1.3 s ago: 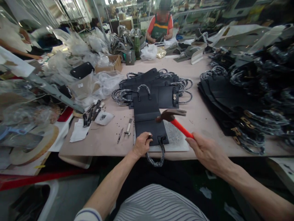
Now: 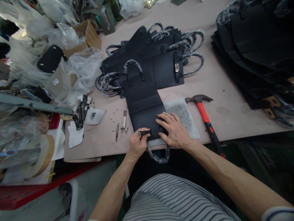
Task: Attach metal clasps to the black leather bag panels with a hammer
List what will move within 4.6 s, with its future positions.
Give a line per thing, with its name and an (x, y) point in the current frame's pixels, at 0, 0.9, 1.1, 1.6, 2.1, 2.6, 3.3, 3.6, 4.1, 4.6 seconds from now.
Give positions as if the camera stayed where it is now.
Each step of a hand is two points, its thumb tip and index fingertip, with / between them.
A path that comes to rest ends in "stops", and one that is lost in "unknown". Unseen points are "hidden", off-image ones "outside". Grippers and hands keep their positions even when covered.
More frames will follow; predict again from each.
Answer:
claw hammer with red and black handle: (208, 123) (208, 123) (208, 123) (208, 123) (208, 123) (208, 123) (208, 123) (208, 126) (198, 133) (189, 136)
flat dark metal punch: (145, 133) (144, 133) (145, 132) (145, 133) (147, 137) (147, 135) (151, 131) stops
left hand: (147, 133)/(149, 131) (149, 132)/(150, 130) (149, 132)/(150, 130) (150, 133)/(151, 130) (150, 136)/(151, 133) (151, 134)/(152, 133) (153, 133)/(155, 130) stops
right hand: (160, 133)/(155, 121) (160, 133)/(156, 121) (160, 132)/(156, 121) (160, 133)/(156, 121) (160, 132)/(156, 121) (160, 133)/(156, 121) (176, 125)/(176, 118) (205, 124)/(206, 121) (191, 137)/(200, 143) (185, 142)/(196, 146)

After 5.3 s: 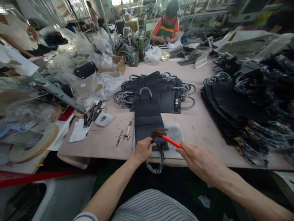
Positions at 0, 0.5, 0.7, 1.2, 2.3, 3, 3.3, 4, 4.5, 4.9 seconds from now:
claw hammer with red and black handle: (181, 147) (198, 144) (196, 146) stops
flat dark metal punch: (153, 141) (152, 139) (153, 139) (139, 126) (120, 131) (115, 130) (115, 133) stops
thin round hole punch: (119, 138) (119, 138) (119, 138) (119, 138) (119, 138) (119, 138) (120, 132) (148, 137) (149, 137) (150, 140)
left hand: (153, 142)/(155, 141) (155, 143)/(156, 140) (155, 142)/(156, 140) (142, 128)/(143, 128) (123, 132)/(124, 133) (121, 139)/(120, 139) (122, 134)/(121, 134) (151, 137)/(150, 136) (151, 138)/(150, 137) (151, 141)/(154, 141)
right hand: (177, 148)/(184, 154) (192, 138)/(193, 143) (166, 141)/(165, 132) (155, 148)/(154, 136) (160, 149)/(161, 140) stops

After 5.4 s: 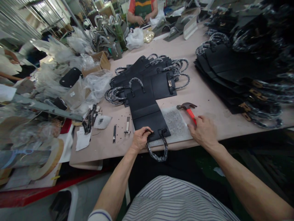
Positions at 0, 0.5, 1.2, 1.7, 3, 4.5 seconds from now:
claw hammer with red and black handle: (198, 125) (200, 128) (188, 127) (176, 135) (200, 127) (200, 127)
black leather bag panel with wrapped handles: (146, 110) (146, 110) (146, 110) (146, 110) (146, 110) (231, 39)
left hand: (149, 132)/(153, 133) (151, 132)/(153, 132) (151, 134)/(154, 133) (151, 133)/(154, 133) (157, 133)/(162, 133) unknown
right hand: (190, 124)/(193, 119) (189, 124)/(193, 124) (175, 131)/(181, 137) (172, 136)/(180, 141) (162, 137)/(159, 126) outside

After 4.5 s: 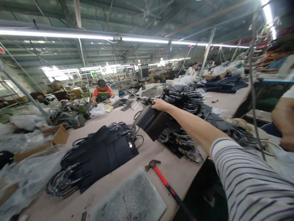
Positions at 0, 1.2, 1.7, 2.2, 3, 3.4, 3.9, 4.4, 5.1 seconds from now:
black leather bag panel with wrapped handles: (152, 122) (162, 128) (159, 132) (155, 136) stops
black leather bag panel with gold clasp: (108, 157) (108, 157) (108, 157) (106, 164) (114, 176) (98, 203) (103, 197) (106, 195) (108, 192)
right hand: (150, 109)/(152, 107) (164, 126)/(166, 128) unknown

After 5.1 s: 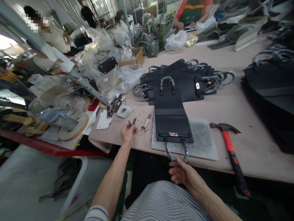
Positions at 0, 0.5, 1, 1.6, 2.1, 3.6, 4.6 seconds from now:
thin round hole punch: (131, 126) (135, 123) hidden hidden (145, 128) stops
silver T-shaped punch: (147, 122) (147, 122) (147, 121) (147, 121) (152, 130) (154, 133) (159, 130)
left hand: (135, 124)/(132, 125) (137, 124)/(136, 122) (150, 125)/(146, 125) (152, 123)/(149, 124) (157, 133)/(156, 130) (158, 135)/(158, 132) (163, 133)/(164, 131)
right hand: (174, 158)/(170, 165) (181, 146)/(180, 144) (173, 139)/(172, 132) stops

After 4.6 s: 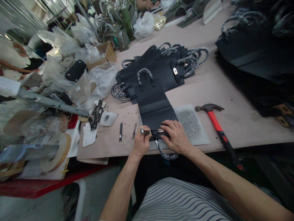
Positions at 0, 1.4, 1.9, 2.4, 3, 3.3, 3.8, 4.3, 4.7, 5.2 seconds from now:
claw hammer with red and black handle: (220, 132) (203, 113) (198, 129) (215, 123) stops
silver T-shaped punch: (146, 132) (148, 130) (149, 130) (147, 129) (146, 130) (150, 134) (140, 127) (161, 124) (165, 125) (169, 128)
left hand: (150, 134)/(151, 132) (149, 135)/(151, 134) (149, 135)/(152, 134) (149, 134)/(151, 132) (148, 133)/(150, 131) (151, 134)/(152, 132) (149, 129)/(149, 127) (169, 125)/(169, 122) (172, 126)/(172, 124) (175, 128)/(176, 125)
right hand: (162, 136)/(159, 128) (188, 131)/(195, 135) (192, 132)/(203, 139) (211, 119)/(210, 127) (163, 138)/(162, 124) (164, 137)/(162, 123) (176, 131)/(174, 121) (185, 135)/(178, 135) (185, 134)/(176, 133) (185, 134)/(177, 132)

